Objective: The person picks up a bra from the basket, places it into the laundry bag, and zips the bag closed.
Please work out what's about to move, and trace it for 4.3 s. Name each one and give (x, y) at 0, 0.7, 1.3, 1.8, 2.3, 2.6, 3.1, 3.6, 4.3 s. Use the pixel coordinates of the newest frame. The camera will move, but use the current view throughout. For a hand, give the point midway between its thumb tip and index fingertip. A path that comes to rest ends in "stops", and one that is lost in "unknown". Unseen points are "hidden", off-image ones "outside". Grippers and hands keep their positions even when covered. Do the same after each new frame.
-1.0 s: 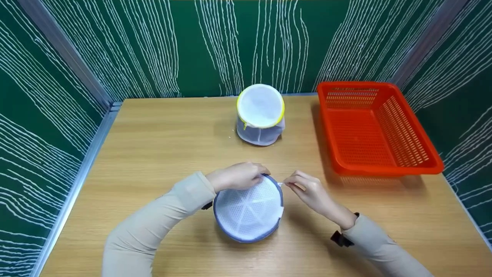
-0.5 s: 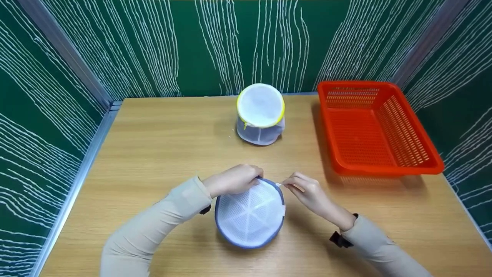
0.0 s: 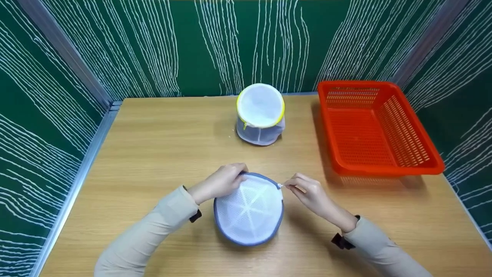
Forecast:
white mesh laundry bag with blue rim: (248, 209) (250, 209) (250, 209) (252, 208) (255, 198) (258, 188) (263, 169) (266, 159) (266, 157)
left hand: (258, 175) (248, 173) (226, 189) (232, 197) (234, 185) (236, 176) (241, 159) (245, 150) (247, 148)
right hand: (294, 185) (295, 183) (299, 188) (293, 196) (294, 185) (299, 176) (305, 157) (307, 146) (306, 145)

